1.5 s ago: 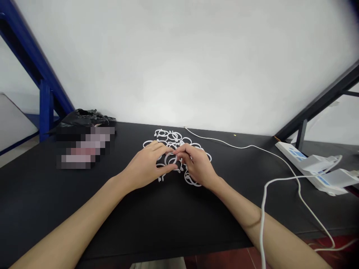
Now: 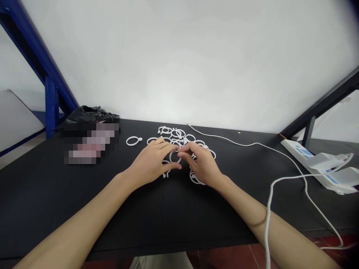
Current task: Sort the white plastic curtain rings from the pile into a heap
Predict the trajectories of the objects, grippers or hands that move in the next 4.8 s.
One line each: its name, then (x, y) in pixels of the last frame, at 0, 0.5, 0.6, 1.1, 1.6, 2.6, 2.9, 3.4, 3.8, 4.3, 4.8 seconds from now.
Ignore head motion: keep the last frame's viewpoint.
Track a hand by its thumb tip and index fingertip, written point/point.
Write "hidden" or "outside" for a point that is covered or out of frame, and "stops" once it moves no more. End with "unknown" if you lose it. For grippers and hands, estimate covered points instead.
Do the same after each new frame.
white plastic curtain ring: (175, 157) (171, 149) (163, 143) (132, 130) (138, 134) (139, 135) (133, 133) stops
white plastic curtain ring: (164, 169) (164, 169) (164, 169) (164, 169) (164, 169) (167, 165) (177, 158) (182, 144) (176, 151) (176, 154) (136, 131)
white plastic curtain ring: hidden hidden hidden (159, 152) (159, 152) (159, 152) (160, 151) (176, 163) stops
left hand: (181, 166)/(179, 152) (176, 154)/(173, 144) (166, 145)/(161, 138) (136, 130)/(131, 125) (146, 136)/(139, 130) (144, 136)/(144, 134) (154, 148)/(156, 145) (168, 148)/(168, 141) (177, 157)/(177, 144) (178, 161)/(182, 148) (140, 136)/(138, 122)
right hand: (180, 153)/(180, 154) (181, 152)/(178, 147) (182, 151)/(179, 145) (171, 175)/(166, 170) (170, 178)/(166, 169) (173, 170)/(171, 169) (178, 163)/(179, 164) (184, 150)/(184, 144) (178, 157)/(174, 141) (181, 151)/(183, 156) (173, 168)/(174, 165)

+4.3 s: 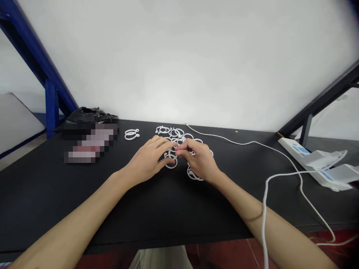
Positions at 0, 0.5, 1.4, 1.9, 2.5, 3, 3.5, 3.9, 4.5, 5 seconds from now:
white plastic curtain ring: (172, 152) (134, 131) (130, 129) stops
white plastic curtain ring: (171, 162) (171, 159) (171, 155) (171, 155) (168, 146) (145, 142) (127, 139) stops
white plastic curtain ring: (150, 155) (150, 155) (150, 155) (150, 155) (158, 158) (164, 161) (169, 153) (170, 153) (169, 156) (171, 160)
left hand: (174, 159)/(178, 147) (137, 136)/(136, 123) (171, 160)/(178, 147) (174, 162)/(176, 147) (170, 150)/(173, 136) (146, 136)/(147, 128) (174, 161)/(173, 148) (168, 160)/(172, 147) (173, 161)/(174, 152) (176, 167)/(173, 161)
right hand: (176, 150)/(178, 154) (170, 166)/(170, 164) (171, 156)/(170, 150) (174, 152)/(173, 153) (176, 149)/(175, 140) (169, 165)/(167, 165) (174, 157)/(171, 160) (173, 155)/(169, 147) (174, 154)/(171, 151) (175, 154)/(172, 160)

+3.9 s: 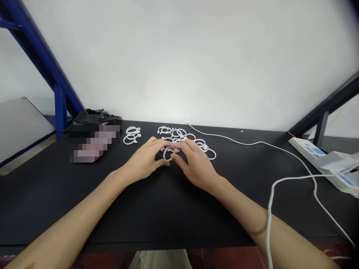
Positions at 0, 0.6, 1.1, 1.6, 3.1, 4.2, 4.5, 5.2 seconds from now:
white plastic curtain ring: (169, 154) (168, 156) (170, 160) (163, 152) (114, 144) stops
white plastic curtain ring: (157, 145) (157, 145) (157, 145) hidden (168, 159) (169, 158) (164, 150) hidden
left hand: (169, 161)/(173, 148) (173, 162)/(175, 153) (176, 168)/(173, 161) (171, 154)/(168, 147) (175, 168)/(175, 155) (175, 169)/(175, 156) (169, 154)/(169, 142) (153, 142)/(155, 133)
right hand: (174, 156)/(170, 148) (174, 155)/(172, 151) (175, 155)/(173, 161) (172, 156)/(170, 147) (175, 152)/(174, 154) (173, 157)/(173, 162) (173, 155)/(171, 146) (178, 156)/(171, 154)

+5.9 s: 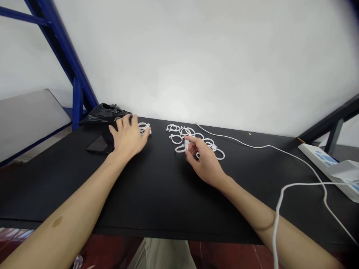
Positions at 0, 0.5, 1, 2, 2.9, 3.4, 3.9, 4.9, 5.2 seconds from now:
white plastic curtain ring: (187, 146) (190, 143) (183, 149) (182, 152) (180, 156) (154, 133) (144, 139) stops
white plastic curtain ring: (181, 149) (181, 149) (181, 149) (181, 149) (181, 149) (181, 149) (178, 149) (179, 154) (172, 146)
left hand: (150, 128)/(140, 117) (182, 152)/(181, 137) (181, 154)/(179, 152) (183, 158)/(185, 147) (186, 166)/(181, 155) (160, 135)/(156, 128) (178, 152)/(177, 140) (182, 163)/(184, 152) (175, 152)/(177, 141)
right hand: (189, 153)/(183, 139) (191, 145)/(190, 142) (187, 148)/(185, 147) (185, 149)/(185, 147) (184, 152)/(182, 156) (181, 160)/(178, 151) (185, 155)/(180, 152) (182, 155)/(183, 157) (185, 153)/(186, 145)

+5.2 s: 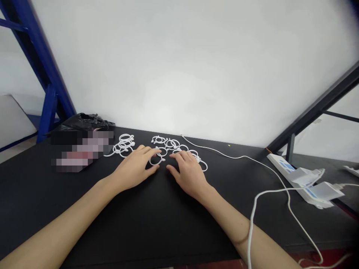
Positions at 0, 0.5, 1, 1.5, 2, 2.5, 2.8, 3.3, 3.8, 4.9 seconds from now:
white plastic curtain ring: (156, 158) (139, 146) stops
white plastic curtain ring: hidden (174, 160) (163, 164) (159, 160) (164, 168) (163, 163) (140, 144) hidden hidden hidden
white plastic curtain ring: (162, 151) (162, 151) (162, 151) (162, 151) (162, 151) (162, 151) (162, 151) (165, 153) (162, 155) (150, 154)
left hand: (159, 164)/(161, 153) (139, 148)/(137, 136) (165, 171)/(167, 158) (161, 166)/(162, 154) (170, 178)/(168, 166) (169, 169)/(168, 159) (144, 154)/(148, 140) (158, 154)/(158, 146) (166, 163)/(166, 147) (155, 157)/(153, 148)
right hand: (169, 165)/(170, 157) (177, 163)/(171, 160) (168, 169)/(158, 163) (177, 159)/(175, 154) (169, 164)/(167, 165) (171, 161)/(170, 155) (165, 165)/(163, 156) (169, 160)/(164, 153) (164, 167)/(164, 152) (164, 163)/(168, 153)

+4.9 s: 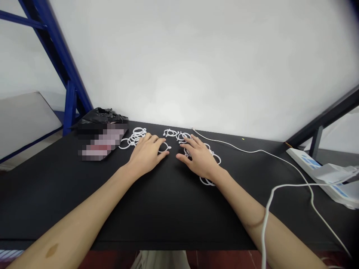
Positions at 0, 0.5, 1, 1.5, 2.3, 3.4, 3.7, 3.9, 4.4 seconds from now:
white plastic curtain ring: hidden (185, 143) (179, 145) (174, 153) (177, 158) (153, 139) (147, 135) hidden hidden
white plastic curtain ring: hidden hidden hidden hidden hidden (187, 150) (183, 150) (182, 147) (173, 155)
left hand: (168, 150)/(166, 141) (163, 148)/(164, 138) (172, 153)/(173, 135) (174, 160)/(179, 138) (181, 165)/(183, 154) (156, 142)/(154, 133) (149, 135)/(145, 125) (158, 140)/(160, 130) (176, 162)/(176, 155)
right hand: (177, 156)/(180, 146) (174, 158)/(178, 147) (179, 153)/(172, 152) (176, 158)/(172, 143) (178, 154)/(176, 157) (184, 156)/(185, 153) (184, 153)/(184, 154) (183, 151)/(182, 152) (177, 159)/(172, 157)

